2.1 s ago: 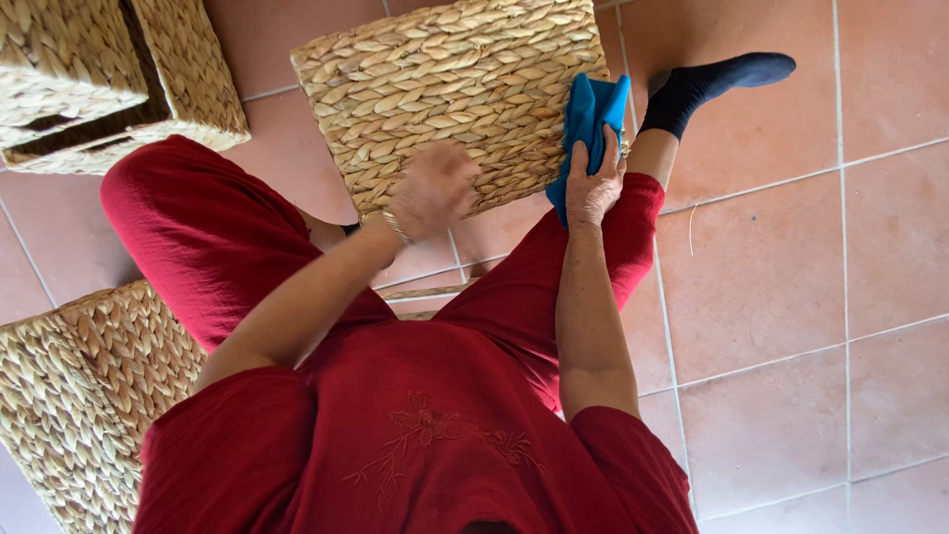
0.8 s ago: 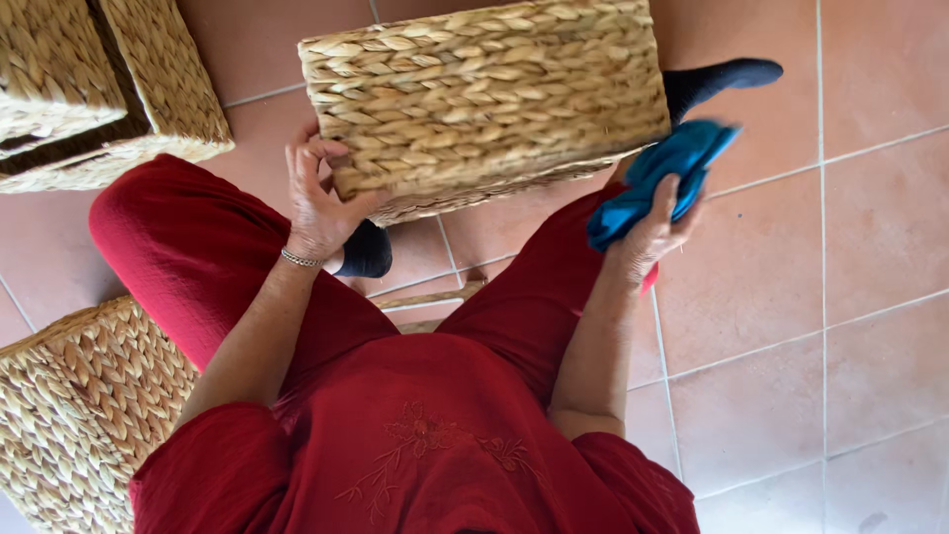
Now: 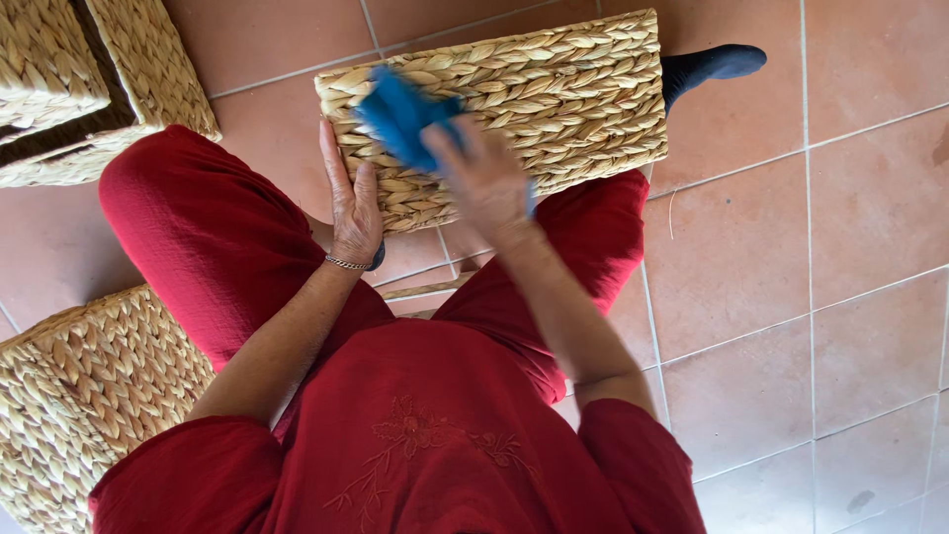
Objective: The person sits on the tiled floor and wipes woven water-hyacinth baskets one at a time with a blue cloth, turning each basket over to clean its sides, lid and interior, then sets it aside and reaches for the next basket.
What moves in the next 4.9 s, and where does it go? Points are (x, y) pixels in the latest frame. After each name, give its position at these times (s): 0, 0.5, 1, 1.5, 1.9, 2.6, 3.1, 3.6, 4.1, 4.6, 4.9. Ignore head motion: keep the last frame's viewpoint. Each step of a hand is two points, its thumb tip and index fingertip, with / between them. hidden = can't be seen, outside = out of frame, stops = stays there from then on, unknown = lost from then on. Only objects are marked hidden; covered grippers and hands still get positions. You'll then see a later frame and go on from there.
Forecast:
woven water-hyacinth basket: (497, 116) (490, 120) (493, 121) (488, 124) (485, 128) (484, 124) (484, 125) (483, 132) (476, 131) (473, 131) (483, 126)
blue cloth: (412, 122) (573, 77) (484, 88) (480, 103) (497, 115) (383, 168) (616, 88) (515, 77) (433, 147) (650, 128) (514, 129)
left hand: (363, 164)/(322, 124) (357, 168)/(323, 128) (355, 172)/(329, 137) (339, 169)/(322, 133) (340, 166)/(319, 131) (333, 167)/(321, 134) (345, 165)/(326, 131) (345, 169)/(326, 131) (338, 167)/(312, 127) (335, 157)/(317, 121) (334, 158)/(317, 123)
right hand: (450, 165)/(441, 128) (531, 110)/(587, 65) (504, 138)/(525, 90) (458, 179)/(482, 127) (518, 170)/(532, 130) (416, 217)/(408, 180) (561, 112)/(603, 76) (535, 105)/(550, 58) (434, 206)/(448, 164) (643, 133)/(684, 112) (487, 197)/(511, 155)

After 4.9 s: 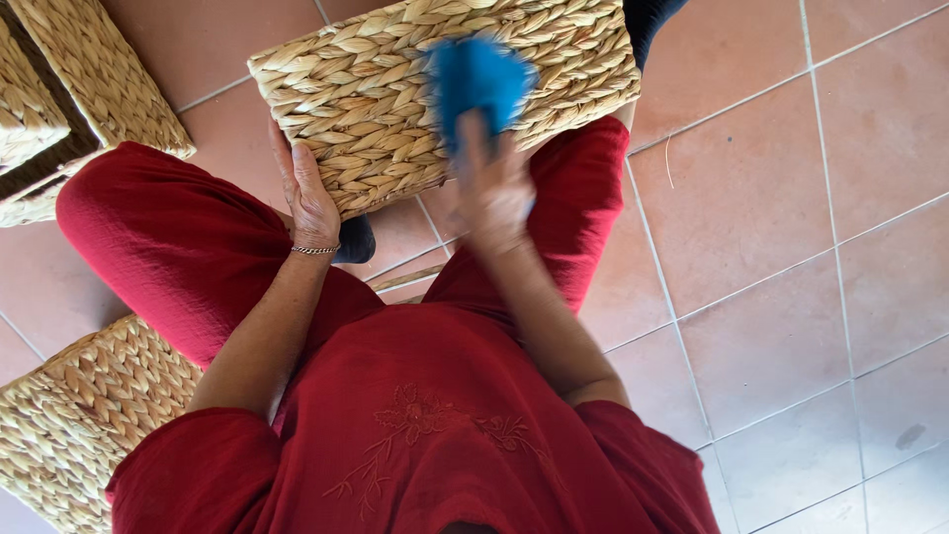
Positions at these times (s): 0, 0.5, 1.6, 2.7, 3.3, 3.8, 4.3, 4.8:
woven water-hyacinth basket: (448, 92) (457, 83) (407, 93) (430, 104) (423, 101) (375, 59) (388, 44) (391, 71)
blue cloth: (477, 89) (551, 47) (583, 47) (425, 113) (520, 66) (437, 139) (404, 190) (433, 195)
left hand: (298, 148)/(278, 115) (314, 147)/(291, 118) (282, 105)/(264, 149) (279, 144)/(278, 132) (291, 145)/(293, 123) (301, 127)/(298, 99) (355, 116)/(354, 103) (374, 120)/(379, 115)
right hand: (463, 166)/(479, 117) (548, 102)/(572, 55) (569, 72)/(597, 24) (419, 166)/(404, 119) (526, 109)/(524, 60) (421, 167)/(421, 125) (401, 223)/(393, 180) (436, 211)/(439, 166)

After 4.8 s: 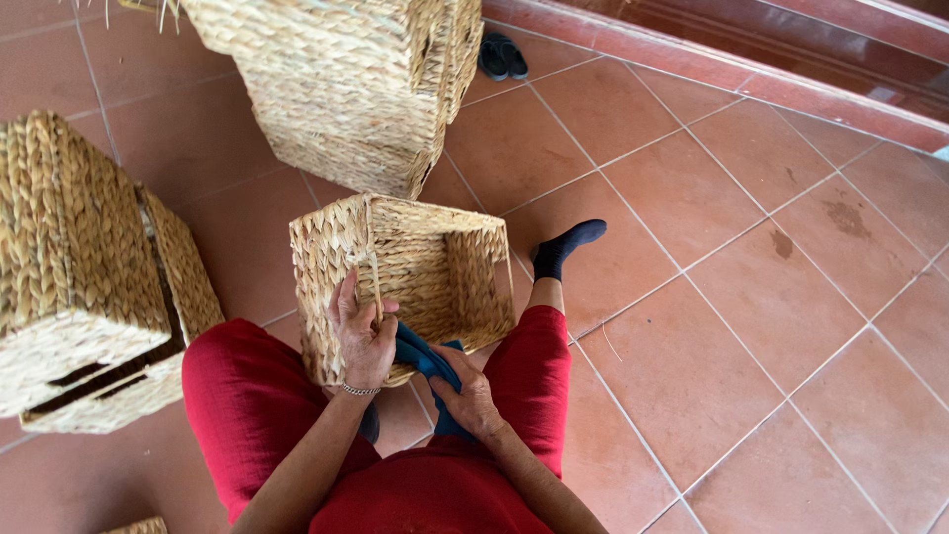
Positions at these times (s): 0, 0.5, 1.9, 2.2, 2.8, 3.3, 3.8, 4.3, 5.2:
woven water-hyacinth basket: (403, 285) (426, 264) (404, 259) (403, 274) (386, 252) (382, 261) (379, 292) (373, 304) (433, 294)
blue cloth: (430, 368) (458, 327) (431, 271) (454, 226) (391, 338) (471, 204) (476, 266) (513, 302) (545, 272)
left hand: (391, 314)/(394, 310) (441, 288)/(444, 261) (413, 290)/(416, 273) (415, 306)/(419, 294) (366, 268)/(350, 253) (376, 303)/(381, 283) (339, 363)/(343, 342) (277, 300)/(280, 317) (362, 359)/(344, 356)
right hand: (433, 381)/(434, 346) (459, 337)/(468, 302) (435, 292)/(437, 258) (461, 223)/(470, 195) (405, 355)/(397, 322) (462, 235)/(479, 196) (473, 280)/(484, 246) (502, 307)/(514, 283) (541, 274)/(561, 245)

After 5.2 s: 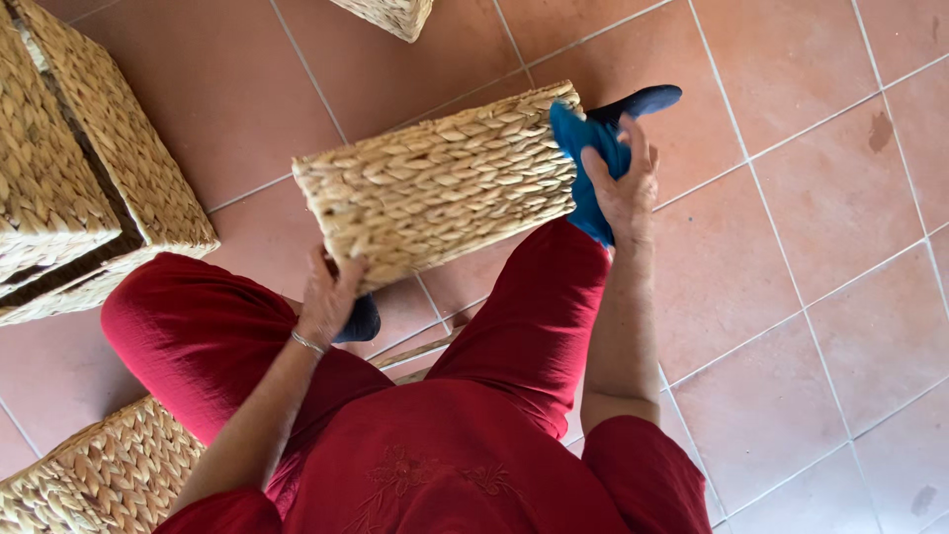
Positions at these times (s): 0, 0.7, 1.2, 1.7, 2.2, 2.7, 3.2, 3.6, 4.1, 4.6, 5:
woven water-hyacinth basket: (442, 181) (459, 183) (451, 187) (455, 185) (450, 188) (429, 194) (430, 196) (435, 201) (435, 201) (407, 171) (401, 184)
blue cloth: (587, 160) (337, 219) (571, 123) (482, 153) (604, 155) (587, 186) (470, 144) (366, 207) (581, 154) (571, 160) (540, 116)
left hand: (357, 257)/(336, 245) (396, 293)/(345, 240) (400, 288)/(336, 233) (395, 305)/(328, 237) (357, 218)/(315, 193) (343, 263)/(289, 216) (304, 237)/(276, 220) (303, 251)/(290, 233) (296, 231)/(312, 220) (314, 263)/(292, 220) (311, 247)/(303, 240)
right hand: (581, 163)/(616, 125) (374, 259)/(347, 243) (538, 159)/(556, 121) (497, 199)/(488, 167) (598, 153)/(614, 132) (587, 181)/(599, 167) (467, 181)/(453, 159) (392, 227)/(367, 213) (594, 141)/(596, 126) (571, 166)/(582, 150) (525, 167)/(542, 128)

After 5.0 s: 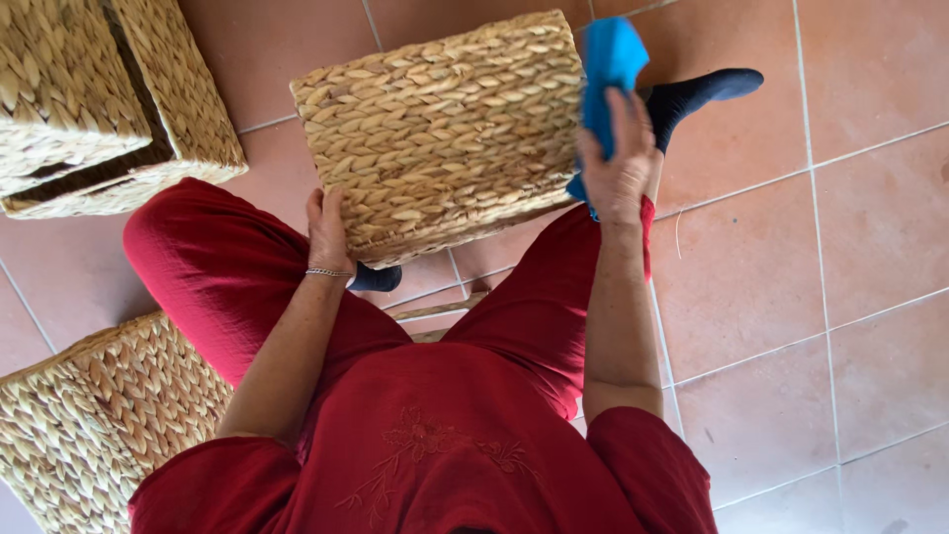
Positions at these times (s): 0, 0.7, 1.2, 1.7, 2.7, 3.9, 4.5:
woven water-hyacinth basket: (442, 136) (469, 147) (469, 153) (467, 154) (454, 161) (437, 152) (459, 142)
blue cloth: (608, 86) (383, 160) (558, 93) (494, 116) (622, 152) (461, 166) (567, 127)
left hand: (340, 190)/(331, 181) (357, 205)/(353, 187) (357, 212)/(354, 193) (347, 211)/(349, 194) (341, 188)/(343, 176) (322, 180)/(335, 169) (335, 155)/(344, 147)
right hand: (579, 140)/(607, 100) (422, 195)/(391, 172) (525, 121)/(547, 78) (502, 157)/(499, 126) (601, 165)/(626, 128) (432, 212)/(441, 174) (558, 152)/(581, 109)

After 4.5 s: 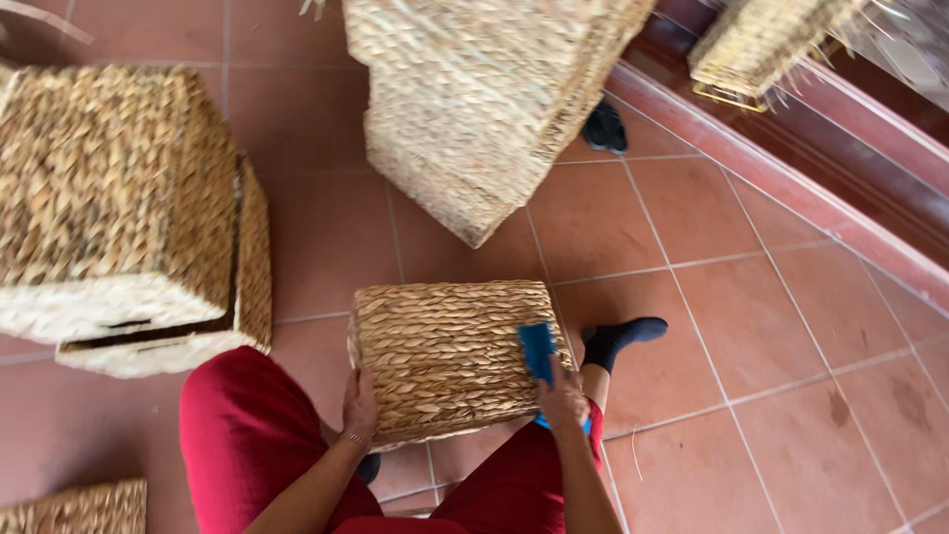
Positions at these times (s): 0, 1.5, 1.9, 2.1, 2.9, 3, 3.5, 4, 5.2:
woven water-hyacinth basket: (460, 359) (459, 364) (461, 350) (462, 338) (190, 330) (102, 393) outside outside outside
blue cloth: (540, 359) (432, 394) (591, 368) (588, 383) (441, 259) (363, 255) (117, 317) (44, 372) (40, 345)
left hand: (365, 356)/(369, 353) (345, 383)/(353, 377) (345, 354)/(373, 353) (349, 335)/(378, 331) outside outside outside outside outside
right hand: (533, 377)/(550, 347) (450, 428)/(444, 400) (587, 367)/(593, 350) (576, 352)/(576, 345) (430, 249)/(446, 205) (347, 265)/(359, 211) (136, 340)/(120, 287) (56, 392)/(46, 346) (40, 331)/(57, 303)

